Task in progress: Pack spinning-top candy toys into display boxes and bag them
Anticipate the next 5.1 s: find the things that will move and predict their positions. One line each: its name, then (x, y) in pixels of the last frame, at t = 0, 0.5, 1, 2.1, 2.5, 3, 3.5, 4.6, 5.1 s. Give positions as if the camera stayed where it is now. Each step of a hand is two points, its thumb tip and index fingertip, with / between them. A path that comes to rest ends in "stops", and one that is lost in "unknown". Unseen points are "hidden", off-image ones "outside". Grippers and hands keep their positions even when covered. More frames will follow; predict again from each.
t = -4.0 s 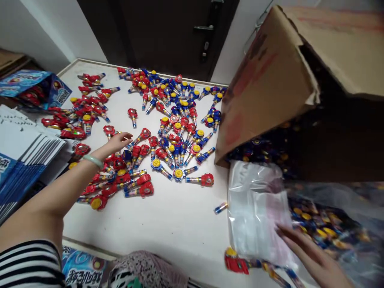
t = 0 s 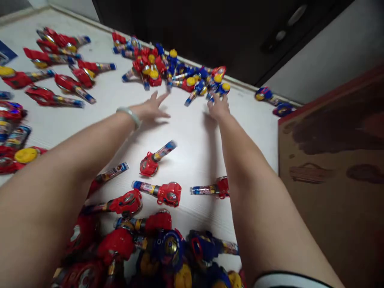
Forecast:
bunch of blue spinning-top candy toys: (207, 86) (207, 86) (195, 162) outside hidden hidden hidden hidden hidden
left hand: (170, 119)/(167, 93) (195, 98)/(183, 89) (173, 185)/(175, 186) outside outside outside outside unknown
right hand: (209, 102)/(215, 94) (203, 102)/(202, 99) (201, 185)/(192, 174) outside outside outside outside unknown

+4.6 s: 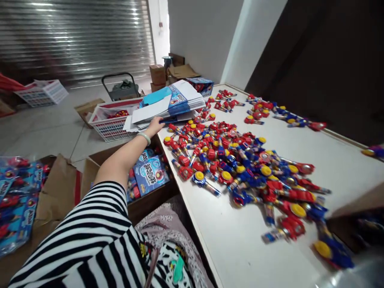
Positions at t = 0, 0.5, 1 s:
blue and white cardboard display box: (174, 96) (173, 92) (175, 83)
left hand: (164, 123)/(164, 119) (184, 105)/(179, 102) (180, 88)/(178, 86)

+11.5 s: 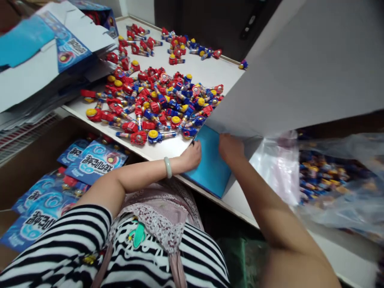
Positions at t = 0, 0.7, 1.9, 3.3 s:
blue and white cardboard display box: (252, 124) (245, 127) (245, 127) (243, 122)
red spinning-top candy toy: hidden hidden (228, 128) (214, 128)
left hand: (199, 154)/(200, 147) (149, 126)/(149, 123) (185, 151)/(198, 148) (192, 151)/(194, 144)
right hand: (213, 139)/(211, 137) (173, 120)/(172, 117) (223, 131)/(231, 117) unknown

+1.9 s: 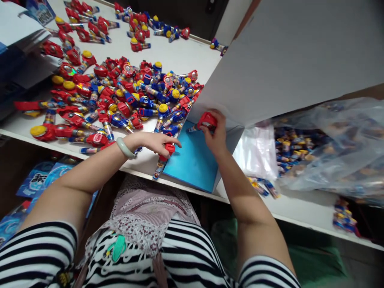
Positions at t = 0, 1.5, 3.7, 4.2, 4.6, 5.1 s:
blue and white cardboard display box: (231, 112) (220, 111) (224, 113) stops
red spinning-top candy toy: (206, 122) (191, 125) stops
red spinning-top candy toy: (166, 155) hidden (191, 138) stops
red spinning-top candy toy: hidden hidden hidden (188, 143) (197, 152) (196, 152)
red spinning-top candy toy: hidden hidden (93, 93) (164, 142) (170, 149) (168, 149)
left hand: (166, 155)/(179, 147) (173, 152)/(175, 143) (106, 108)/(104, 101) (169, 155)/(162, 139) (174, 163)/(166, 141) (173, 163)/(166, 144)

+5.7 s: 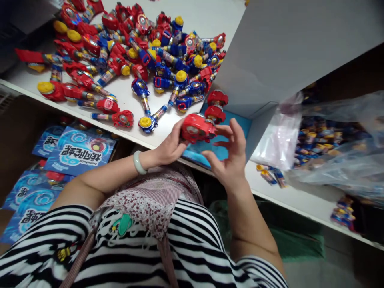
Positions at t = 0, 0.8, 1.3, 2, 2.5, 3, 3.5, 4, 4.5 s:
blue and white cardboard display box: (257, 92) (252, 94) (250, 100) (261, 101) (280, 100) (250, 75) (249, 64) stops
red spinning-top candy toy: (217, 99) (217, 99) (217, 99) (223, 99) (235, 108) (215, 90) (205, 90) stops
red spinning-top candy toy: (214, 114) (214, 114) (214, 114) (223, 116) (232, 122) (213, 107) (202, 106) stops
red spinning-top candy toy: (214, 132) (206, 133) (206, 133) (214, 132) (224, 134) (205, 123) (195, 119) stops
red spinning-top candy toy: (196, 129) (206, 150) (205, 151) (210, 153) (220, 155) (203, 144) (192, 139) stops
blue spinning-top candy toy: hidden hidden hidden hidden hidden (181, 105) (179, 109) (167, 88) (291, 51)
left hand: (189, 143)/(188, 119) (189, 152)/(191, 135) (188, 152)/(191, 136) (201, 140)/(204, 121) (209, 146)/(221, 130) (189, 133)/(196, 113) (177, 118)/(181, 103) (172, 93)/(169, 93) (177, 80)/(173, 80)
right hand: (203, 145)/(223, 117) (203, 156)/(213, 138) (202, 156)/(208, 139) (246, 147)/(246, 151) (264, 160)/(266, 165) (239, 135)/(238, 137) (239, 126)/(243, 125) (178, 96)/(163, 74) (259, 55)/(315, 3)

